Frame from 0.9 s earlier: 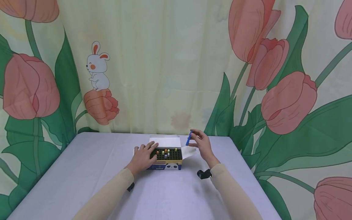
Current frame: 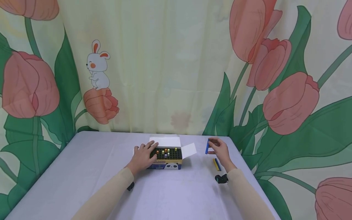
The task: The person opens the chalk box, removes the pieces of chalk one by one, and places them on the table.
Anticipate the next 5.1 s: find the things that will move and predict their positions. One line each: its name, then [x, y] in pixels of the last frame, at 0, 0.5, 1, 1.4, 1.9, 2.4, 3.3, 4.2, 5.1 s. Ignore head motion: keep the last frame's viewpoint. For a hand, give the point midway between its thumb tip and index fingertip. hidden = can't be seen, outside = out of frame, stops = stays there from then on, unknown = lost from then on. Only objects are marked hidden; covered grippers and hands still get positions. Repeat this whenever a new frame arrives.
blue chalk stick: [207, 147] [210, 158] [213, 164] [215, 165] stops
right hand: [211, 141] [210, 152] [212, 158] [213, 160] [214, 163] [214, 162] [213, 143] [185, 132] [177, 150]

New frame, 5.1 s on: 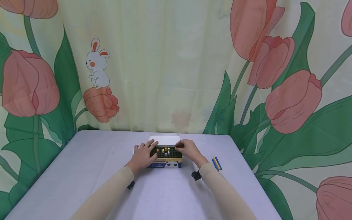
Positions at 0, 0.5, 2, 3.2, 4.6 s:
yellow chalk stick: [176, 148] [176, 148] [176, 147] [177, 144] [194, 141]
right hand: [177, 148] [178, 149] [177, 146] [179, 139] [196, 133]

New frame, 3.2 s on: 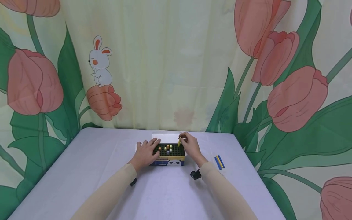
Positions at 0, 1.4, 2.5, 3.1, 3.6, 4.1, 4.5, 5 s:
yellow chalk stick: [179, 142] [196, 139] [207, 151] [212, 159] [216, 163] stops
right hand: [181, 138] [198, 131] [207, 143] [211, 152] [214, 155] [216, 156] stops

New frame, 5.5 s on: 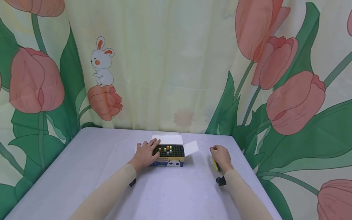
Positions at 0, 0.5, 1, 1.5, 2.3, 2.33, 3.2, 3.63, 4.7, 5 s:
pale green chalk stick: [171, 151] [171, 151] [171, 151] [171, 151] [171, 150] [171, 150] [171, 149] [172, 148] [174, 143] [174, 142]
right hand: [214, 150] [186, 136] [175, 152] [172, 153] [172, 151] [172, 151] [174, 147] [175, 145] [178, 139] [179, 136]

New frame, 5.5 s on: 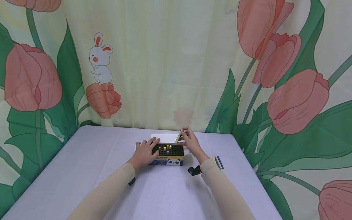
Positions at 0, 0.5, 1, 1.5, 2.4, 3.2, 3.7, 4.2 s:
pale green chalk stick: [178, 137] [182, 137] [188, 138] [195, 139] [204, 144] [212, 159] [213, 163] [214, 165]
right hand: [182, 131] [185, 130] [190, 131] [198, 131] [207, 137] [213, 152] [213, 157] [214, 160]

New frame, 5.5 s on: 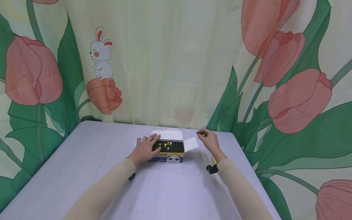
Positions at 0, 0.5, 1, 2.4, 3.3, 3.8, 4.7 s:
lavender chalk stick: [168, 149] [168, 149] [168, 149] [168, 148] [169, 146] [170, 144] [185, 136]
right hand: [199, 135] [183, 135] [172, 144] [170, 148] [172, 141] [174, 139] [188, 129]

